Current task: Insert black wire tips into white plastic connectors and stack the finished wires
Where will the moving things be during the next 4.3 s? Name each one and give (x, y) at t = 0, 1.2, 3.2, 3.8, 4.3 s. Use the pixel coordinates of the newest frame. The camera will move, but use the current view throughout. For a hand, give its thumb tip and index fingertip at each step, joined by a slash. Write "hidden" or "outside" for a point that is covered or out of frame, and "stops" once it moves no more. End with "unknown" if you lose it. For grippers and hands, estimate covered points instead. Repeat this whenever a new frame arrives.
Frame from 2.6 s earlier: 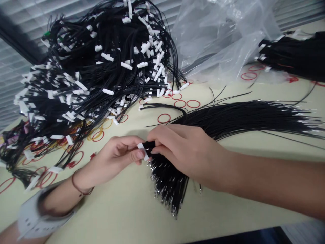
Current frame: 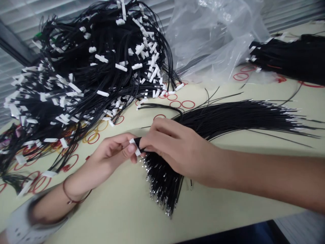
left hand: (139, 148)/(139, 157) (142, 152)/(143, 157) (141, 147)/(141, 156) (141, 148)/(143, 155) (141, 145)/(145, 153)
right hand: (150, 145)/(144, 154) (152, 148)/(145, 150) (203, 145)/(193, 151) (184, 136)/(183, 141) (172, 138)/(175, 144)

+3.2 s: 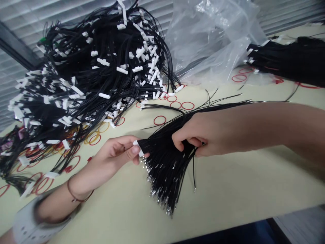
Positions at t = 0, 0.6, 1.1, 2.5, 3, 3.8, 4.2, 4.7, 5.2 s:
left hand: (142, 148)/(141, 156) (142, 148)/(144, 155) (141, 146)/(146, 154) (140, 147)/(146, 155) (142, 149)/(147, 157) (140, 145)/(142, 155) (145, 149)/(147, 157) (143, 149)/(149, 155) (146, 150)/(149, 154)
right hand: (203, 145)/(193, 151) (184, 136)/(182, 142) (172, 138)/(175, 145) (162, 140)/(165, 143) (164, 141)/(162, 147) (165, 107)/(164, 112) (158, 141)/(148, 143) (160, 141)/(150, 140) (155, 142)/(146, 141)

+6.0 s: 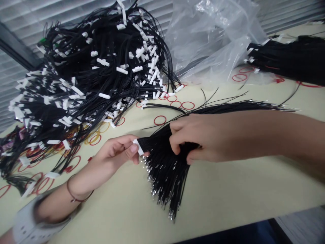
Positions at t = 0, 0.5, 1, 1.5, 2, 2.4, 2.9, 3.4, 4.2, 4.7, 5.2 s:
white connector with black wires: (141, 146) (141, 146) (141, 147) (142, 148) (137, 140) (140, 101) (197, 32) outside hidden hidden hidden
left hand: (141, 145)/(142, 156) (140, 145)/(143, 158) (142, 147)/(148, 155) (142, 149)/(147, 155) (136, 141)/(135, 154) (128, 128)/(132, 115) (213, 145)/(173, 104) (205, 147)/(183, 115) (201, 146)/(179, 115) (198, 145)/(180, 113) (200, 145)/(191, 121)
right hand: (189, 152)/(188, 159) (166, 138)/(169, 143) (159, 141)/(163, 144) (158, 140)/(163, 145) (164, 110)/(159, 108) (159, 119)/(174, 119) (183, 85)/(184, 74) (194, 20)/(197, 29) unknown

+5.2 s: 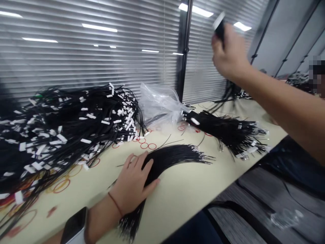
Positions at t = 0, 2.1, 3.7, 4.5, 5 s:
white connector with a few black wires: hidden hidden (145, 89) (102, 170) (99, 171)
left hand: (158, 177)/(154, 160) (95, 173)/(99, 169) (103, 176)/(108, 169) (102, 170)/(97, 164) (106, 171)/(102, 169)

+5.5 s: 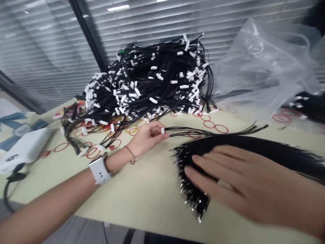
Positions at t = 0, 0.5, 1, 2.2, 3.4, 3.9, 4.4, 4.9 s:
white connector with a few black wires: (167, 130) (164, 142) (169, 142) (172, 145) (175, 150) (173, 146) (175, 148) (173, 150)
left hand: (166, 136)/(163, 133) (168, 147)/(166, 144) (171, 146)/(171, 143) (174, 151)/(181, 146) (178, 158)/(184, 156) (176, 151)/(182, 149) (177, 155)/(185, 150) (176, 157)/(183, 153)
right hand: (200, 178)/(188, 171) (193, 154)/(188, 158) (194, 140)/(189, 145) (189, 150)/(187, 153) (187, 150)/(183, 154) (193, 146)/(190, 151) (190, 152)/(187, 156) (190, 154)/(188, 158)

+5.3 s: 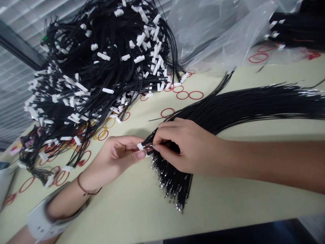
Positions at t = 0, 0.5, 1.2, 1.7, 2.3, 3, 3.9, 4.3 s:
left hand: (148, 153)/(155, 145) (147, 155)/(155, 146) (148, 159)/(157, 146) (150, 158)/(154, 160) (151, 152)/(157, 148) (148, 154)/(155, 148) (151, 158)/(158, 155) (150, 152)/(154, 150)
right hand: (158, 146)/(158, 151) (157, 144)/(159, 150) (157, 147)/(160, 153) (157, 152)/(158, 157) (158, 138)/(159, 144) (165, 132)/(164, 140) (159, 142)/(160, 149) (162, 137)/(156, 145)

